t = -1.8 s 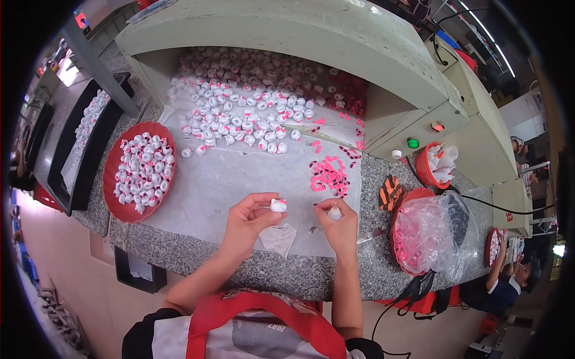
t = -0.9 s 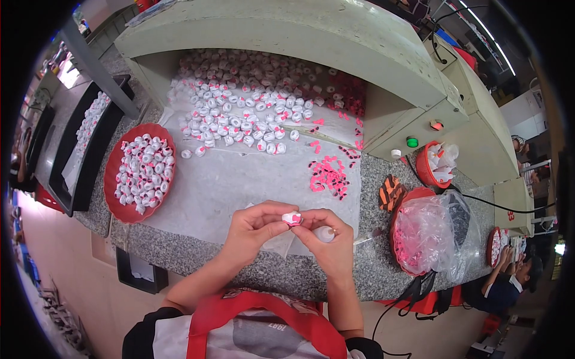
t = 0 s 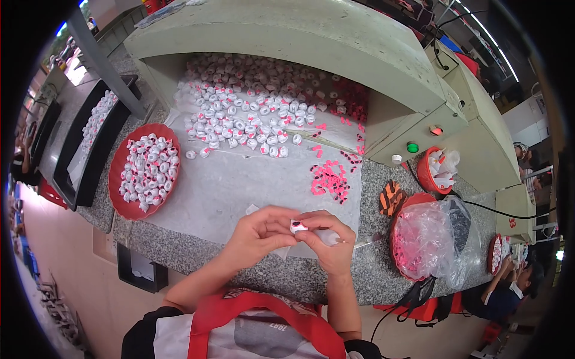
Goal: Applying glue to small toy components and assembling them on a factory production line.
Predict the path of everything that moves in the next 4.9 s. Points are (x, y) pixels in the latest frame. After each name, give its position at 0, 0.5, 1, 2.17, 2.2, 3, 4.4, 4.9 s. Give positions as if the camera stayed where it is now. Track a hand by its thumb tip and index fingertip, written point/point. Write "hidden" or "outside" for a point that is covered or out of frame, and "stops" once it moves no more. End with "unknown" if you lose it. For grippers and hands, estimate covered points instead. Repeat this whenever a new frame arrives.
translucent glue squeeze bottle: (329, 237) (318, 232) (294, 217) (338, 261) (337, 261) (327, 258) (335, 262) (331, 261)
white toy cat head with pink bow: (298, 226) (287, 226) (263, 213) hidden hidden hidden hidden hidden
white toy cat head with pink bow: (204, 153) (204, 153) (204, 153) (292, 211) (292, 211) (288, 208) (286, 210) (284, 212)
left hand: (289, 233)/(293, 211) (282, 236)/(280, 220) (257, 217)/(258, 206) (289, 222)/(293, 198) (289, 222)/(293, 198) (285, 220)/(287, 198) (283, 225)/(283, 199) (279, 226)/(280, 200)
right hand: (297, 233)/(305, 221) (289, 228)/(295, 221) (268, 213)/(271, 211) (328, 260)/(345, 243) (325, 260)/(341, 244) (316, 251)/(330, 239) (323, 256)/(336, 245) (319, 256)/(330, 244)

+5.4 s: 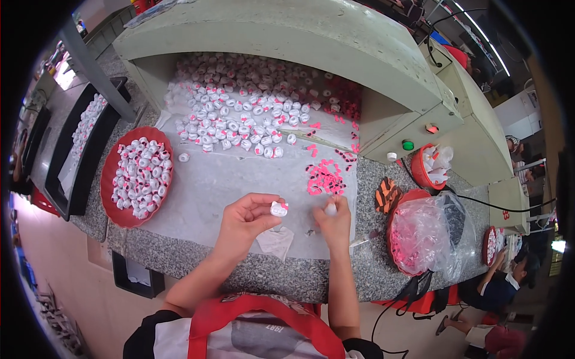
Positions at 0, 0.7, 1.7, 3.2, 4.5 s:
translucent glue squeeze bottle: (331, 209) (323, 218) (327, 232) (293, 220) (305, 224)
white toy cat head with pink bow: (279, 208) (277, 206) (294, 218) (262, 213) hidden
left hand: (274, 219)/(273, 198) (276, 216)/(274, 196) (288, 225)/(294, 209) (255, 214)/(260, 206) (196, 164)/(194, 158)
right hand: (320, 208)/(327, 198) (313, 216)/(317, 207) (297, 227)/(303, 215) (262, 219)/(268, 211) (284, 221)/(294, 211)

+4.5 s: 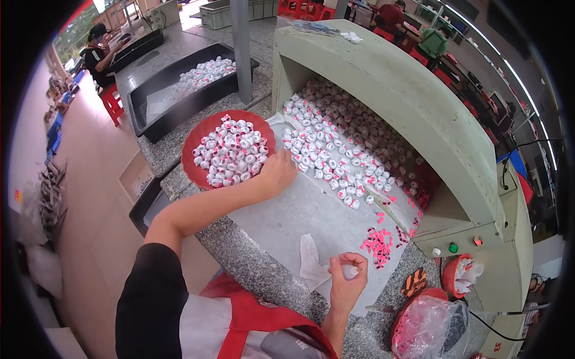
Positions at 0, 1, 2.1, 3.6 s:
translucent glue squeeze bottle: (349, 271) (369, 300) (368, 301) (364, 280)
left hand: (286, 173)/(287, 167) (347, 257)/(357, 238) (344, 255)/(354, 236) (338, 255)/(347, 241)
right hand: (335, 260)/(347, 256) (362, 294)/(374, 288) (358, 292)/(375, 285) (349, 262)/(352, 260)

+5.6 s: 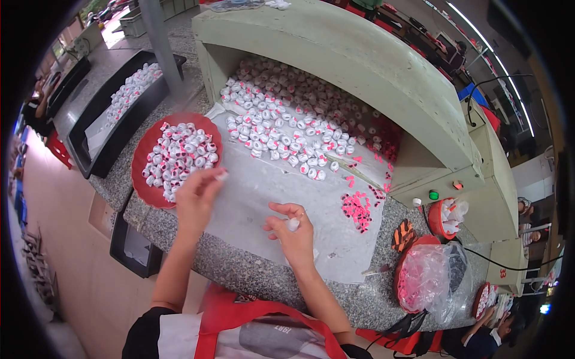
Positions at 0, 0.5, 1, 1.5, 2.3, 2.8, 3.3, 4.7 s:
translucent glue squeeze bottle: (293, 224) (338, 251) (369, 264) (362, 280) (362, 276) (362, 279) (365, 281) (350, 242)
white toy cat head with pink bow: hidden (279, 147) (320, 222) (328, 227) (324, 224) (324, 226) (326, 228) (319, 227)
left hand: (229, 190)/(228, 179) (279, 157)/(274, 147) (315, 230)/(323, 205) (323, 237)/(330, 216) (320, 232)/(326, 213) (319, 238)/(322, 214) (323, 239)/(326, 216) (311, 235)/(318, 218)
right hand: (272, 216)/(278, 210) (316, 241)/(327, 231) (360, 260)/(368, 248) (351, 273)/(367, 263) (350, 267)/(365, 258) (350, 270)/(366, 261) (354, 272)/(365, 262) (323, 236)/(333, 233)

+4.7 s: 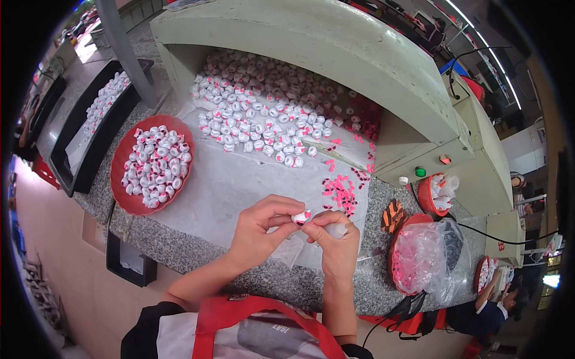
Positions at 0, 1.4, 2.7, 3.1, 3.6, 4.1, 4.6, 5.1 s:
translucent glue squeeze bottle: (335, 231) (341, 243) (348, 224) (353, 273) (348, 270) (344, 269) (348, 270) (347, 232)
white toy cat head with pink bow: (301, 217) (311, 236) hidden hidden hidden hidden hidden hidden
white toy cat head with pink bow: hidden hidden (289, 191) (308, 217) (306, 219) (301, 217) (300, 215) (286, 208)
left hand: (293, 226)/(298, 208) (305, 245)/(310, 227) (277, 188)/(292, 177) (304, 230)/(310, 203) (302, 232)/(306, 204) (296, 228)/(302, 203) (296, 228)/(301, 201) (285, 221)/(289, 196)
right hand: (306, 226)/(316, 222) (312, 239)/(319, 229) (341, 234)/(354, 214) (343, 269)/(355, 255) (338, 262)/(352, 250) (332, 261)/(342, 251) (336, 263)/(346, 253) (341, 233)/(348, 221)

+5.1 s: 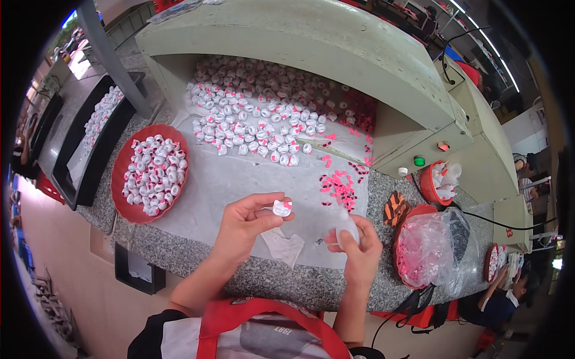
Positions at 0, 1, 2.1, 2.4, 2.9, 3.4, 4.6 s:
translucent glue squeeze bottle: (347, 229) (334, 187) (335, 236) (333, 240) (327, 223) (331, 241) (294, 212)
white toy cat head with pink bow: (282, 208) (281, 216) (297, 220) (298, 225) (297, 211) (297, 233) hidden
tiny pink and dark toy piece: hidden hidden (296, 227) (298, 233) (298, 215) hidden hidden
left hand: (281, 222)/(284, 197) (277, 229)/(280, 206) (291, 230)/(296, 209) (290, 232)/(299, 214) (291, 213)/(295, 199) (288, 240)/(291, 222) (189, 163)/(181, 154)
right hand: (340, 231)/(347, 218) (327, 195)/(336, 190) (305, 230)/(311, 226) (303, 235)/(309, 223) (303, 220)/(312, 207) (298, 241)/(303, 225) (270, 212)/(279, 203)

